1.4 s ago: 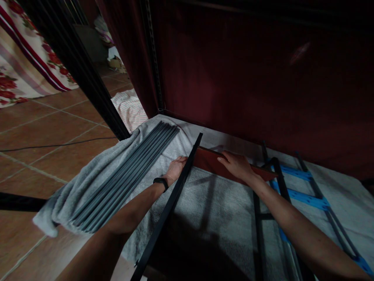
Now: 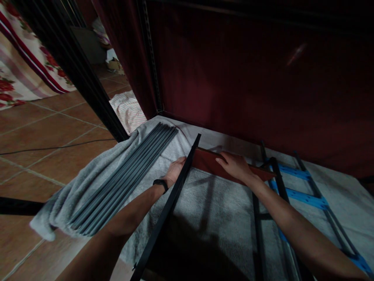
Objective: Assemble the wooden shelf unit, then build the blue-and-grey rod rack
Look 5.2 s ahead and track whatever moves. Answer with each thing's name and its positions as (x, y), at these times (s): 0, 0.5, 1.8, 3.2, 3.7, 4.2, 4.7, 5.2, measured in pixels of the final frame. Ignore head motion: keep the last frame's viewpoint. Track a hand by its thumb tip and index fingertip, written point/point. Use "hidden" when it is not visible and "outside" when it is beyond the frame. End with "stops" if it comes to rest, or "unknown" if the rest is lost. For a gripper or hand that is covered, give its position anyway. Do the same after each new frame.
wooden shelf unit with black metal frame: (219, 215) (219, 215) (218, 216) (222, 213) (227, 221) (323, 259) hidden hidden
left hand: (188, 167)/(191, 166) (188, 167)/(190, 167) (188, 167)/(189, 166) (186, 151)/(188, 154) (195, 156)/(195, 152) (218, 126)/(203, 113) (112, 276)/(130, 240) unknown
right hand: (217, 159)/(220, 159) (217, 160)/(219, 159) (217, 159)/(219, 159) (276, 171)/(275, 175) unknown

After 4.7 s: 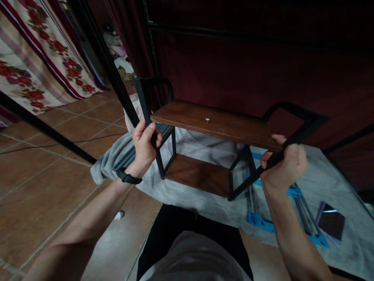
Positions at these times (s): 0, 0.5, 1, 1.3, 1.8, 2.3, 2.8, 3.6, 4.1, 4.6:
wooden shelf unit with black metal frame: (206, 144) (202, 157) (202, 162) (203, 161) (199, 160) stops
left hand: (153, 123)/(155, 127) (141, 140)/(146, 143) (136, 144)/(148, 151) (133, 146)/(147, 150) (116, 137)/(129, 129) (117, 136)/(125, 136) (122, 139)/(125, 139) (124, 141)/(127, 141) (127, 143)/(130, 139) (126, 144)/(130, 140)
right hand: (295, 144)/(280, 143) (293, 174)/(279, 165) (304, 181)/(285, 173) (297, 177)/(277, 166) (293, 183)/(289, 174) (291, 182)/(282, 176) (287, 181)/(281, 175) (290, 183)/(284, 177) (292, 185)/(294, 177) (294, 184)/(291, 177)

